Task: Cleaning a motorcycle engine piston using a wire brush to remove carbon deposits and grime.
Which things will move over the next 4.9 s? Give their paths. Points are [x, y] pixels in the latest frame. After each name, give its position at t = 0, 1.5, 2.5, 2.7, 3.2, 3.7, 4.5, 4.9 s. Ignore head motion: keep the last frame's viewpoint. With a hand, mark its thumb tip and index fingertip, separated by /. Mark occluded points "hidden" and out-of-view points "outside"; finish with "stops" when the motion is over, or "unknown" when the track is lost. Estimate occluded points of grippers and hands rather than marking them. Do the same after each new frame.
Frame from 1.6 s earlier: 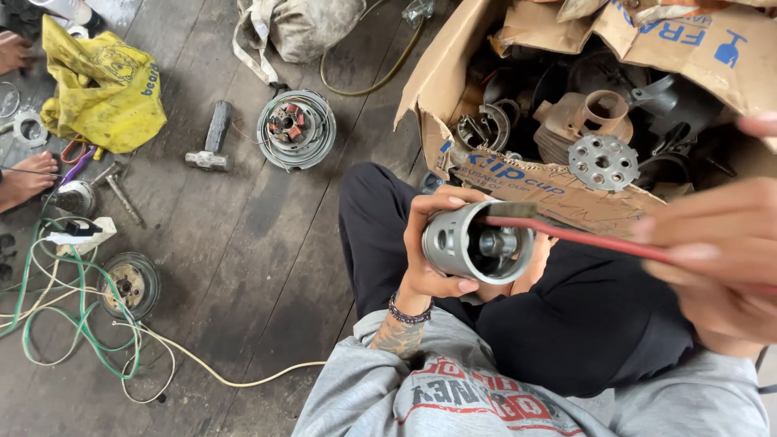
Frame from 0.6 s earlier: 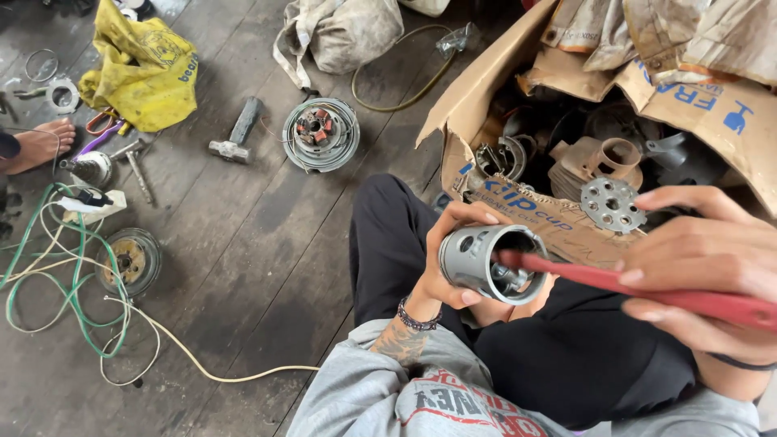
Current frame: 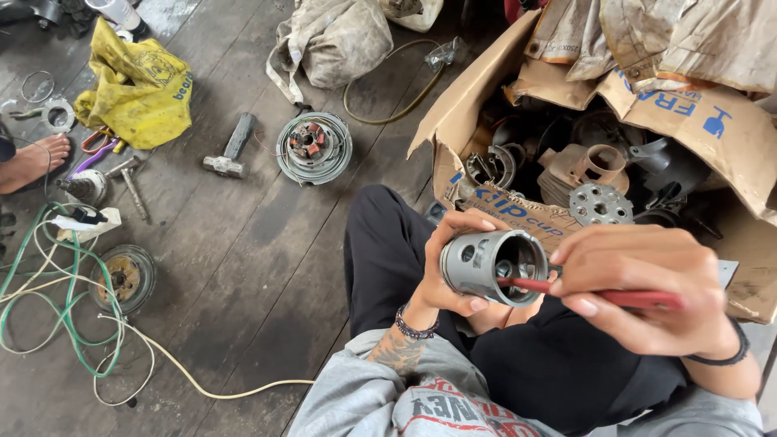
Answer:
silver engine piston: [494, 267] [506, 275] [510, 276] [508, 274] [502, 268] [498, 276] [506, 255] [507, 260]
red-handled wire brush: [583, 291] [654, 311] [652, 304] [603, 306] [645, 304] [598, 318] [610, 276] [654, 276]
left hand: [486, 302]/[486, 228] [498, 309]/[504, 234] [503, 313]/[509, 235] [502, 311]/[507, 235] [495, 305]/[499, 229] [487, 308]/[497, 234] [512, 295]/[491, 223] [512, 298]/[494, 226]
right hand: [576, 301]/[578, 295] [703, 335]/[686, 334] [656, 323]/[642, 310] [597, 326]/[610, 324] [662, 333]/[634, 316] [608, 356]/[591, 331] [613, 292]/[598, 286] [688, 292]/[640, 284]

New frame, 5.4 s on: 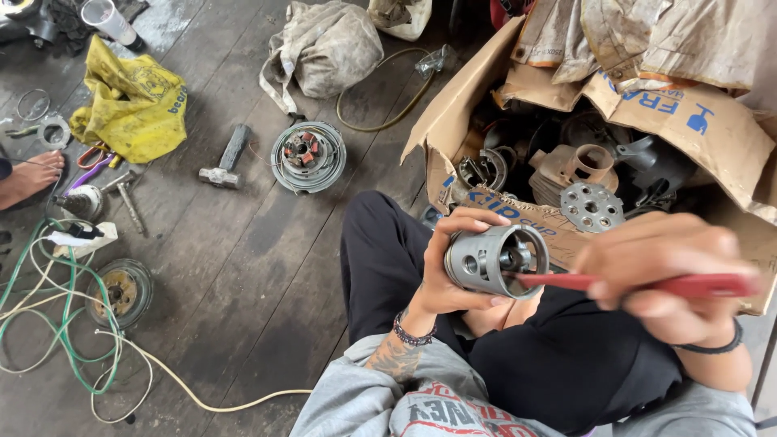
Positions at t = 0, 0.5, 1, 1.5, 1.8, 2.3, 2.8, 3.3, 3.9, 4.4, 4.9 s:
silver engine piston: [497, 261] [492, 279] [486, 269] [481, 267] [487, 270] [485, 269] [488, 270] [484, 268] [488, 269] stops
red-handled wire brush: [619, 284] [609, 306] [624, 301] [619, 307] [568, 301] [570, 282] [582, 287] [633, 284] [599, 290] [639, 293] [608, 302]
left hand: [503, 300]/[482, 229] [490, 316]/[482, 236] [480, 307]/[476, 229] [475, 306]/[472, 230] [482, 307]/[477, 233] stops
right hand: [641, 297]/[611, 292] [622, 333]/[578, 322] [680, 317]/[607, 313] [684, 328]/[613, 319] [575, 315]/[542, 316] [598, 293]/[558, 293] [597, 296]/[560, 295] [704, 297]/[615, 293] [629, 298]/[579, 299] [722, 295]/[646, 298] [662, 317]/[605, 318]

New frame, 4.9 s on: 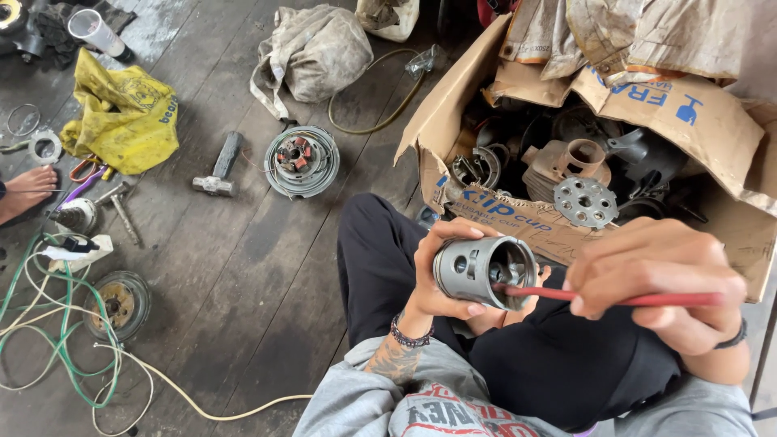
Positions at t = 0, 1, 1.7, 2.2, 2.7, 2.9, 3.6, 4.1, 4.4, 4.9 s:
silver engine piston: [484, 272] [464, 254] [479, 259] [469, 271] [477, 283] [481, 293] [485, 286] [476, 276] [476, 272] [480, 264]
red-handled wire brush: [601, 297] [618, 285] [625, 287] [601, 283] [588, 288] [579, 320] [595, 286] [621, 282] [615, 278] [614, 260]
left hand: [483, 307]/[476, 234] [451, 288]/[455, 220] [501, 296]/[456, 236] [462, 311]/[458, 231] [442, 292]/[489, 228] [442, 280]/[508, 241] [448, 279]/[507, 246] [450, 297]/[477, 227] [457, 301]/[476, 226] [486, 304]/[468, 231]
right hand: [654, 311]/[599, 313] [688, 298]/[665, 305] [732, 310]/[660, 307] [687, 312]/[673, 310] [717, 354]/[639, 309] [682, 357]/[641, 345] [659, 297]/[630, 294] [722, 280]/[661, 262] [696, 312]/[643, 275] [679, 220]/[646, 239]

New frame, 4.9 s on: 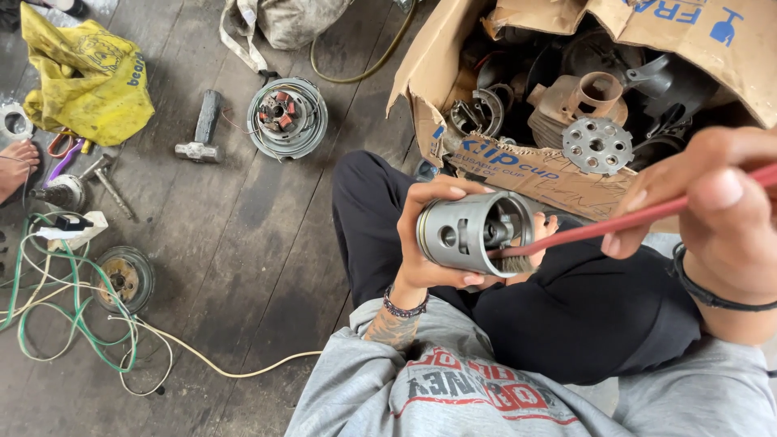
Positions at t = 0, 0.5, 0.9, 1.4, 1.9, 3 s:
silver engine piston: [475, 233] [471, 220] [469, 228] [477, 222] [459, 231] [458, 217]
red-handled wire brush: [625, 221] [618, 197] [619, 205] [618, 193] [606, 234] [595, 236]
left hand: [483, 275]/[460, 197] [483, 265]/[451, 187] [472, 273]/[455, 188] [476, 270]/[460, 185] [423, 259]/[454, 187] [444, 267]/[441, 183]
right hand: [705, 172]/[663, 195] [743, 137]/[692, 164] [686, 177]/[643, 191] [660, 148]/[633, 180] [688, 251]/[633, 247] [593, 300]/[590, 252]

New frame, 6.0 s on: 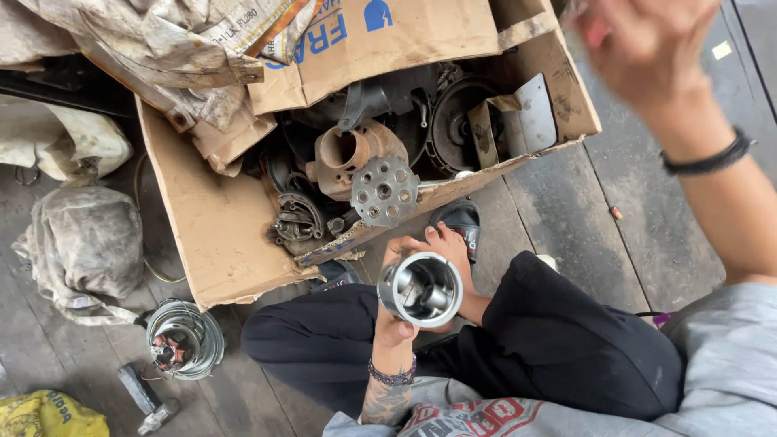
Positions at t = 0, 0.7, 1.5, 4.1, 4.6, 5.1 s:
silver engine piston: [420, 289] [332, 393] [360, 351] [389, 320] [377, 312] [304, 370]
red-handled wire brush: [592, 27] [294, 395] [331, 353] [355, 328] [347, 328] [264, 373]
left hand: [398, 327]/[389, 250] [360, 411]/[330, 321] outside unknown
right hand: [550, 18]/[565, 22] [383, 416]/[335, 404] [370, 377]/[339, 318] [410, 344]/[369, 288] [405, 338]/[360, 283] [324, 396]/[275, 344]

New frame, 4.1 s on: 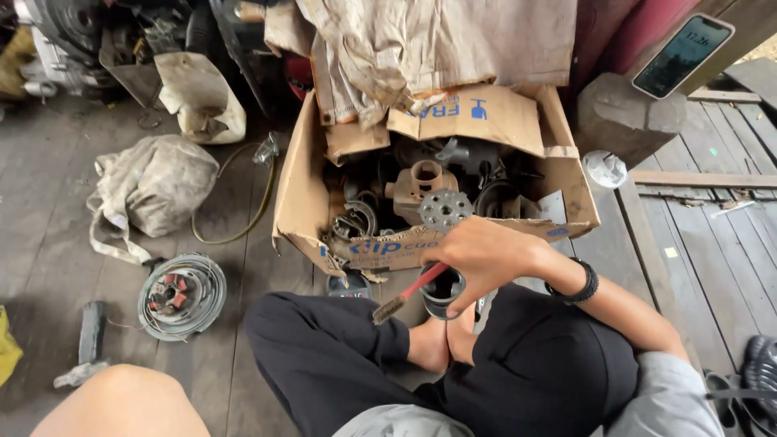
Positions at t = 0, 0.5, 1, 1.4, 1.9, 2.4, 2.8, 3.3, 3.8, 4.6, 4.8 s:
silver engine piston: [444, 293] [437, 283] [427, 236] [394, 287] [388, 294] [377, 293] [428, 281] [421, 283] [420, 285] [418, 291] [417, 293]
red-handled wire brush: [413, 289] [406, 287] [399, 226] [348, 263] [370, 238] [402, 230] [481, 231] [465, 282] [469, 272] [465, 282] [460, 307]
right hand: [456, 317]/[437, 263] [452, 312]/[433, 255] [425, 268]/[423, 205] [392, 318]/[388, 256] [413, 222]/[382, 218] [382, 257]/[419, 224] [454, 265]/[487, 232] [479, 281]/[487, 262] [494, 278]/[492, 269] [499, 283]/[488, 273] [493, 307]/[494, 291]

